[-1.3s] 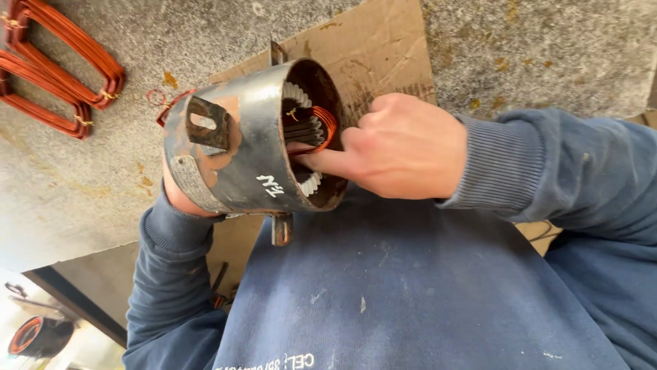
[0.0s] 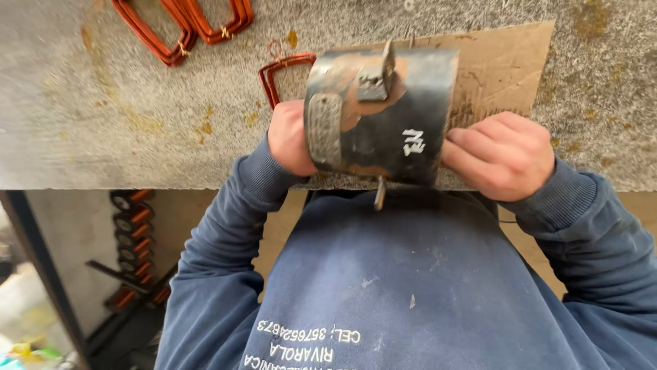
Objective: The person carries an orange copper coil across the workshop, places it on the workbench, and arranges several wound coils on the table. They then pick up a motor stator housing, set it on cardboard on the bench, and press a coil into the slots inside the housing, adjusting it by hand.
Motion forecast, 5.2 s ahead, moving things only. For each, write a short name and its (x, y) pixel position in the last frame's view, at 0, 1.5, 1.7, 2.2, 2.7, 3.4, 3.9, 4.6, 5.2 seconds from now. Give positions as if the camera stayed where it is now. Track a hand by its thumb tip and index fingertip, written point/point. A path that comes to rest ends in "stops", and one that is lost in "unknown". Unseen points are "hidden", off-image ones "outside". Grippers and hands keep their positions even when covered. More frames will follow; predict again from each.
dark metal motor stator housing: (380, 116) (360, 110) (386, 102) (413, 68) (400, 76) (411, 76) (414, 79) (402, 88) (401, 91)
left hand: (342, 146)/(349, 114) (333, 132)/(348, 102) (331, 137)/(320, 127) (351, 108)/(346, 98) (344, 115)/(339, 103) (351, 118)/(349, 109) (365, 138)/(362, 117) (364, 141)/(366, 120) (371, 141)/(359, 119)
right hand: (452, 151)/(440, 139) (427, 140)/(430, 122) (441, 131)/(447, 118) (453, 86)/(456, 57) (453, 87)/(450, 62) (467, 111)/(457, 91) (455, 117)/(460, 91) (437, 136)/(439, 98) (430, 172)/(405, 111)

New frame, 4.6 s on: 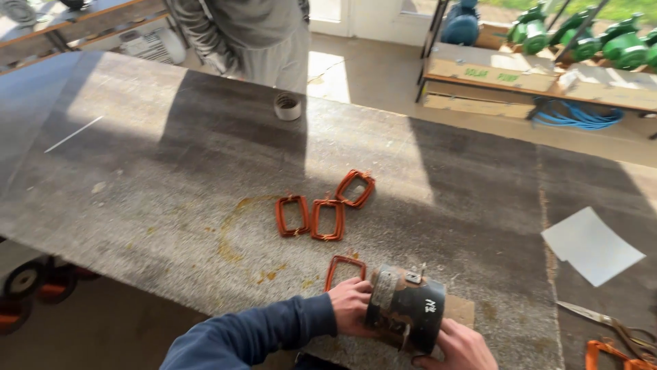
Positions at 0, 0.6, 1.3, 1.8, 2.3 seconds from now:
right hand: (418, 355)/(423, 326) outside/(405, 323) (410, 356)/(424, 333) (418, 350)/(432, 335) (420, 352)/(434, 336)

